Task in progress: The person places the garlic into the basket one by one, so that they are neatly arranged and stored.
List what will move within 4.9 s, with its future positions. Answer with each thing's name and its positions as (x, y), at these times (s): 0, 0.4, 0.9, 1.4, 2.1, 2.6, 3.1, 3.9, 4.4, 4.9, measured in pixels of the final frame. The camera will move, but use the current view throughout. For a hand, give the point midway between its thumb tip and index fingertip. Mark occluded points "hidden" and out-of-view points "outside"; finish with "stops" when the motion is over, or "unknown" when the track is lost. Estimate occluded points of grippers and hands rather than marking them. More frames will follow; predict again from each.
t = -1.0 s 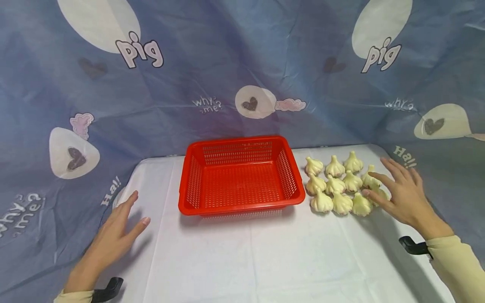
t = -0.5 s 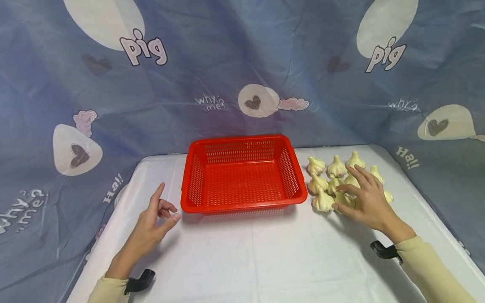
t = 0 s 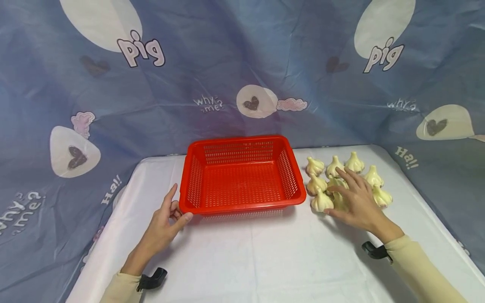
white garlic bulb: (322, 202) (322, 202) (321, 203) (322, 203) (318, 182) (305, 160) (285, 149) (259, 152) (244, 153) (232, 155)
right hand: (322, 201) (318, 203) (316, 204) (315, 204) (314, 183) (302, 159) (281, 149) (256, 151) (241, 153) (230, 156)

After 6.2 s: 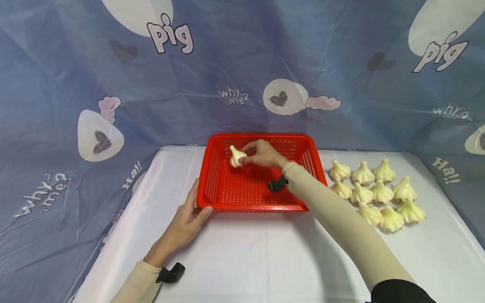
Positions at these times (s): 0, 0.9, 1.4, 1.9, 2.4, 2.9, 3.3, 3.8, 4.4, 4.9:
right hand: (234, 158) (230, 160) (230, 160) (229, 160) (230, 160) (240, 154) (263, 155) (308, 165) (358, 192) (368, 213)

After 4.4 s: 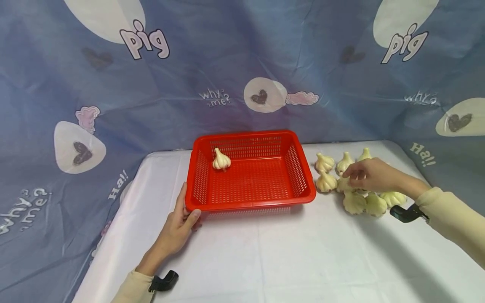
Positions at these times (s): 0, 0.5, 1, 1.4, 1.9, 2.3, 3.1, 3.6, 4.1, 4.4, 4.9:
white garlic bulb: (354, 203) (354, 203) (353, 204) (351, 205) (350, 208) (347, 207) (342, 208) (339, 199) (330, 177) (320, 161) (299, 145)
right hand: (340, 182) (352, 201) (354, 206) (352, 208) (348, 211) (345, 211) (337, 209) (337, 200) (329, 177) (319, 162) (300, 148)

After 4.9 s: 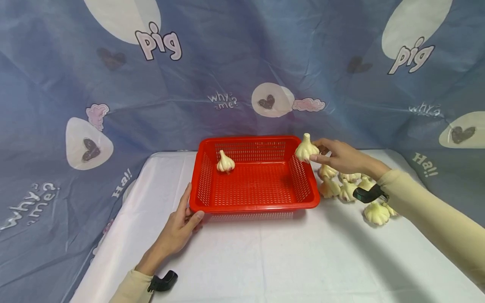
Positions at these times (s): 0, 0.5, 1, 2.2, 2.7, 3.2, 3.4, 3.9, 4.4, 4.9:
white garlic bulb: (306, 150) (291, 147) (278, 148) (257, 152) (252, 157) (247, 159) stops
right hand: (305, 153) (289, 151) (277, 152) (255, 154) (250, 159) (246, 161) stops

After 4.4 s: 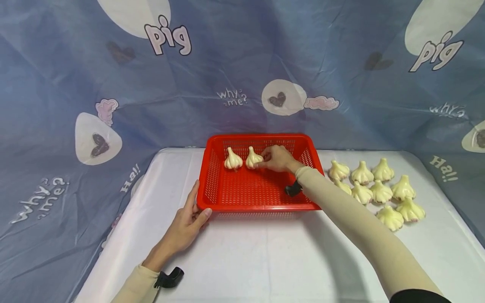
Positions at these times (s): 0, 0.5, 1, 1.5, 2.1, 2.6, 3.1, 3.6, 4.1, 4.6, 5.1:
right hand: (253, 162) (252, 161) (253, 161) (263, 151) (303, 140) (348, 166) (383, 196) (389, 214) (389, 219) (386, 218) (381, 220)

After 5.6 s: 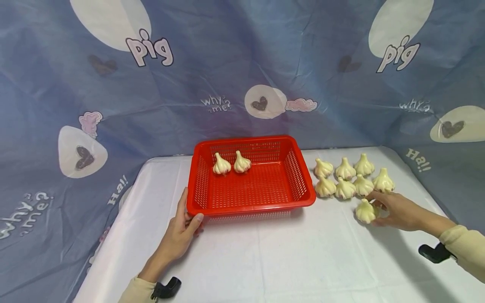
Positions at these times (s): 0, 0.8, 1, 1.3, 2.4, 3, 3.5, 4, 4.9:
white garlic bulb: (366, 211) (354, 197) (348, 193) (339, 185) (304, 148) (281, 144) (271, 148) (265, 150) (260, 158)
right hand: (362, 214) (350, 200) (346, 196) (335, 187) (301, 151) (280, 147) (268, 150) (263, 153) (258, 160)

